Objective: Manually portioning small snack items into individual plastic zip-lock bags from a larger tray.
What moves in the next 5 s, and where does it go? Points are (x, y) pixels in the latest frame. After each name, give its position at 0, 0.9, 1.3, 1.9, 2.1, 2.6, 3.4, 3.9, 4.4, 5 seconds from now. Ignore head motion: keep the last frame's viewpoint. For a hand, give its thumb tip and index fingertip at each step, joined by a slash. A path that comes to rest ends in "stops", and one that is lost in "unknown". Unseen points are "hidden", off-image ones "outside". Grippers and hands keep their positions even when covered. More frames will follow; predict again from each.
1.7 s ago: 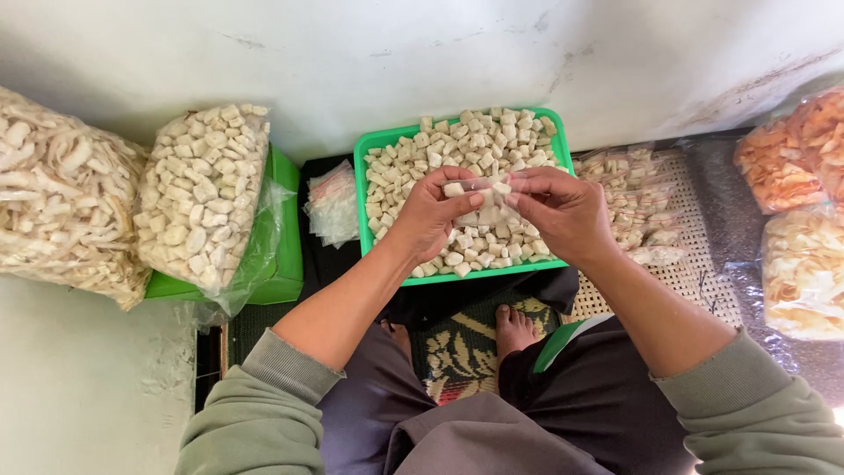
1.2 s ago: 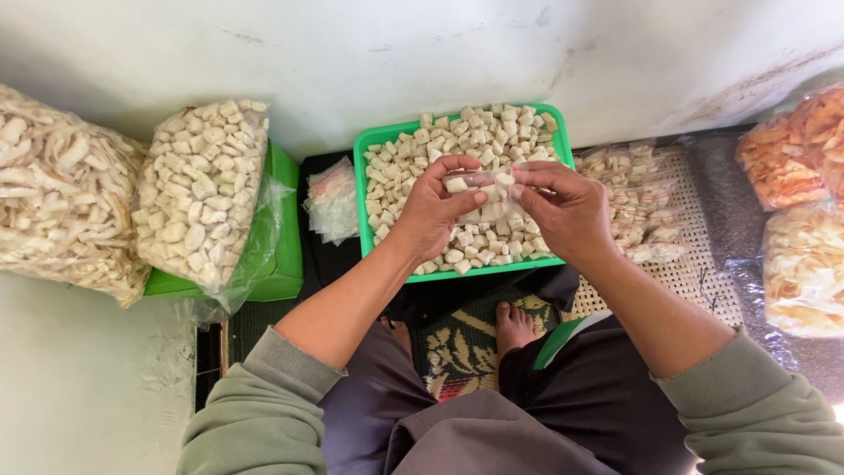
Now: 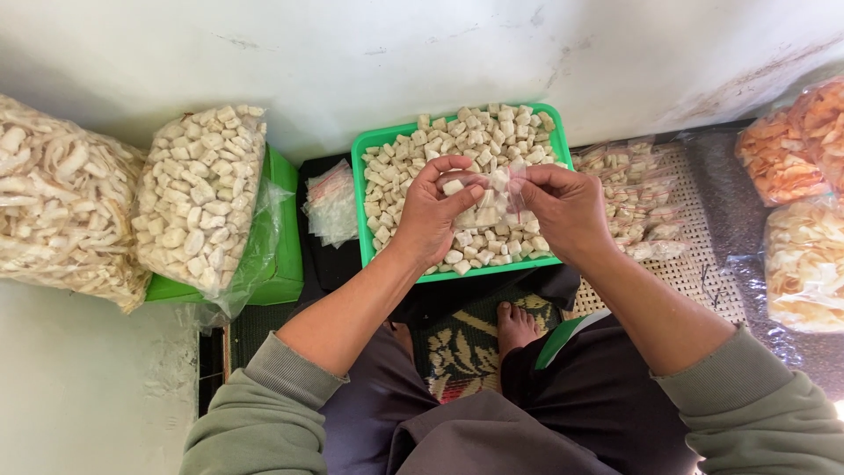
small clear zip-lock bag of snacks: (485, 198) (489, 206) (494, 212) (497, 220) (497, 221) (490, 202) (479, 189) (479, 191) (474, 190) (483, 201)
left hand: (484, 191)/(466, 162) (488, 201)/(470, 163) (494, 209)/(478, 168) (498, 218)/(488, 175) (497, 218)/(489, 176) (489, 209)/(481, 172) (476, 195)/(465, 163) (474, 197)/(463, 165) (472, 198)/(459, 165) (484, 212)/(474, 174)
right hand: (510, 184)/(513, 178) (508, 195)/(513, 177) (508, 203)/(519, 186) (505, 209)/(510, 198) (505, 207)/(509, 198) (524, 195)/(518, 174) (540, 246)/(534, 243) (517, 254)/(516, 253) (537, 230)/(532, 218) (521, 204)/(526, 190)

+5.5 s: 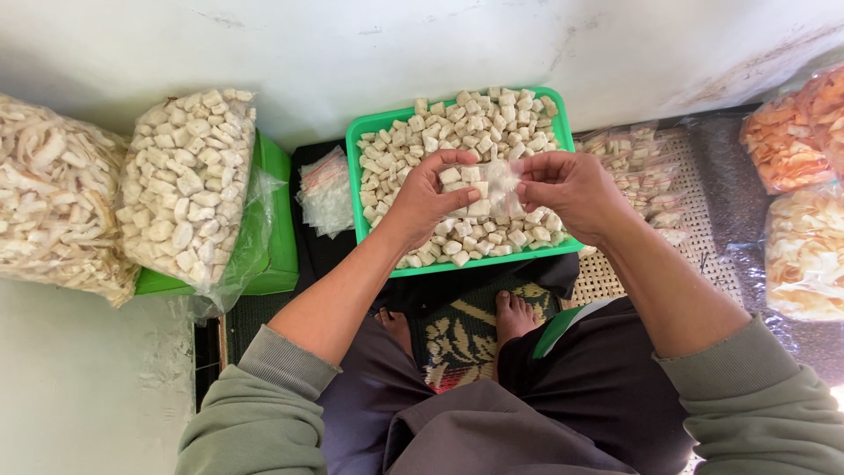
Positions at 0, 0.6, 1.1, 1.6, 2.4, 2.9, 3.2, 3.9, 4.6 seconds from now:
small clear zip-lock bag of snacks: (481, 189) (481, 190) (481, 195) (484, 196) (483, 199) (483, 199) (481, 198) (486, 215) (488, 216)
small cream snack cube: (509, 185) (506, 186) (500, 187) (495, 182) (492, 180) (491, 180) (488, 182) hidden hidden
left hand: (484, 197)/(473, 161) (483, 201)/(474, 166) (486, 197)/(476, 169) (487, 192)/(480, 167) (488, 195)/(481, 173) (488, 195)/(479, 173) (485, 194)/(476, 171) (488, 209)/(484, 180) (487, 217)/(485, 180)
right hand: (518, 193)/(521, 172) (513, 190)/(523, 166) (508, 192)/(509, 182) (503, 183)/(511, 175) (491, 191)/(498, 178) (493, 186)/(505, 186) (500, 190)/(506, 183) (496, 210)/(498, 191) (509, 215)/(505, 201)

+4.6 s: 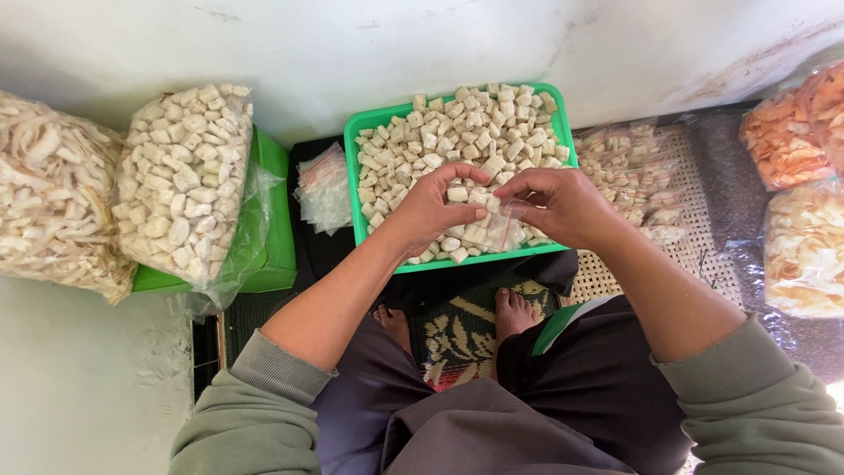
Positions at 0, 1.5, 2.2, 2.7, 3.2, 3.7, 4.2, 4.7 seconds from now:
small clear zip-lock bag of snacks: (485, 214) (468, 181) (466, 177) (456, 179) (440, 189) (433, 184) (419, 190) (419, 192)
left hand: (485, 215)/(483, 178) (455, 192)/(459, 164) (452, 196)/(455, 157) (441, 200)/(441, 158) (422, 192)/(423, 164) (404, 171)/(405, 144) (378, 170)/(383, 155) (375, 170)/(386, 170)
right hand: (507, 213)/(503, 199) (545, 208)/(541, 206) (550, 218)/(544, 207) (550, 212)/(542, 209) (532, 197)/(528, 192) (524, 205)/(520, 205) (535, 175)/(532, 174) (492, 164)/(498, 155)

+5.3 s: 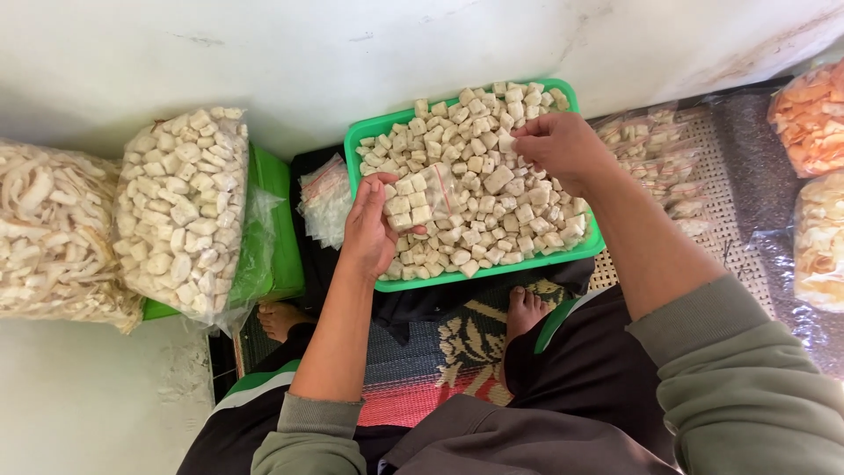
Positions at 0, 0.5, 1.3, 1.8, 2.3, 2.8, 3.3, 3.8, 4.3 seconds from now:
small clear zip-lock bag of snacks: (419, 198) (431, 196) (437, 199) (434, 199) (437, 201) (441, 200) (435, 201) (442, 218) (436, 223)
small cream snack cube: (506, 142) (474, 186) (471, 198) (470, 205) (462, 203) (465, 198) (454, 199) hidden hidden
left hand: (372, 180)/(389, 177) (388, 181)/(399, 173) (438, 211)/(415, 177) (434, 208)/(409, 177) (431, 205)/(415, 178) (437, 205)/(425, 180) (429, 201)/(414, 175) (431, 210)/(430, 188) (414, 198)/(430, 186)
right hand: (518, 146)/(516, 143) (488, 190)/(482, 174) (478, 199)/(477, 192) (473, 213)/(467, 194) (470, 208)/(472, 193) (468, 194)/(469, 189) (469, 208)/(470, 189) (463, 219)/(461, 210) (459, 220)/(460, 225)

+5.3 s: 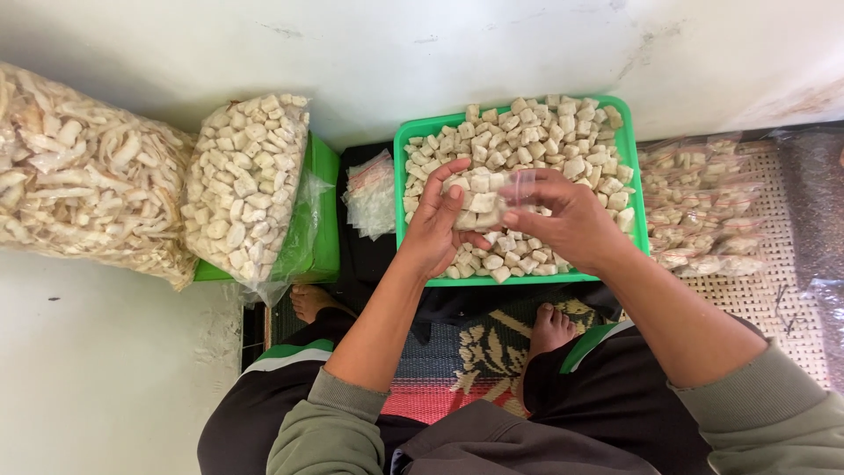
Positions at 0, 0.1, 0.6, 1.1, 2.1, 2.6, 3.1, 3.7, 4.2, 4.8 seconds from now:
small clear zip-lock bag of snacks: (488, 197) (490, 196) (492, 201) (493, 194) (480, 197) (474, 192) (470, 188) (461, 183) (457, 182) (470, 187)
oblong cream snack piece: hidden hidden hidden hidden (541, 189) (541, 189) (544, 200) hidden hidden (552, 230)
left hand: (456, 183)/(462, 159) (461, 185)/(466, 159) (463, 185)/(467, 155) (485, 213)/(467, 169) (473, 209)/(455, 170) (469, 204)/(450, 166) (462, 200)/(443, 165) (457, 198)/(436, 162) (454, 196)/(433, 162) (463, 201)/(443, 165)
right hand: (507, 216)/(507, 191) (504, 215)/(505, 191) (507, 215)/(503, 202) (517, 203)/(505, 191) (603, 157)/(594, 153) (562, 183)/(551, 178) (562, 204)/(561, 198) (536, 194)/(530, 182) (531, 208)/(528, 199) (539, 191)/(536, 181)

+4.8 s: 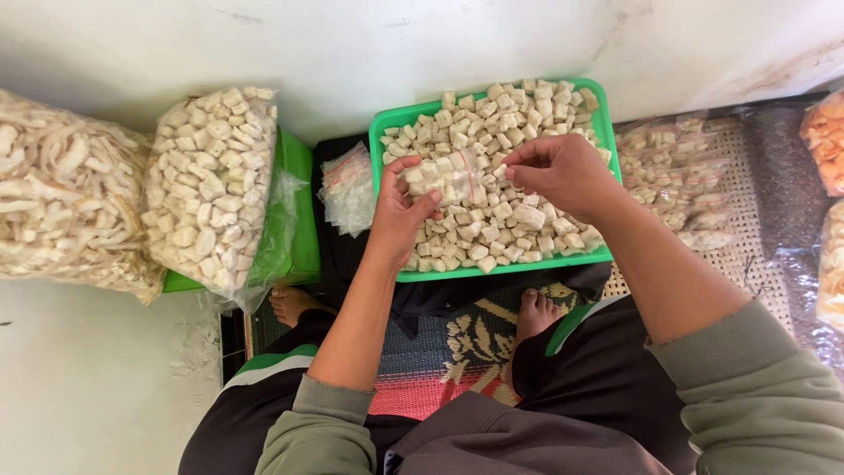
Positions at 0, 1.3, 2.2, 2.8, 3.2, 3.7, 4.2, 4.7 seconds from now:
small clear zip-lock bag of snacks: (444, 178) (466, 195) stops
left hand: (439, 193)/(416, 157) (451, 199)/(445, 166) (447, 195)/(450, 169) (462, 208)/(455, 166) (471, 214)/(457, 170) (468, 210)/(457, 169) stops
right hand: (514, 178)/(510, 168) (483, 208)/(483, 196) (476, 191)/(484, 185) (482, 201)/(480, 188) (481, 199)/(483, 186) (482, 196)/(482, 189) (501, 198)/(473, 192) (497, 199)/(471, 194)

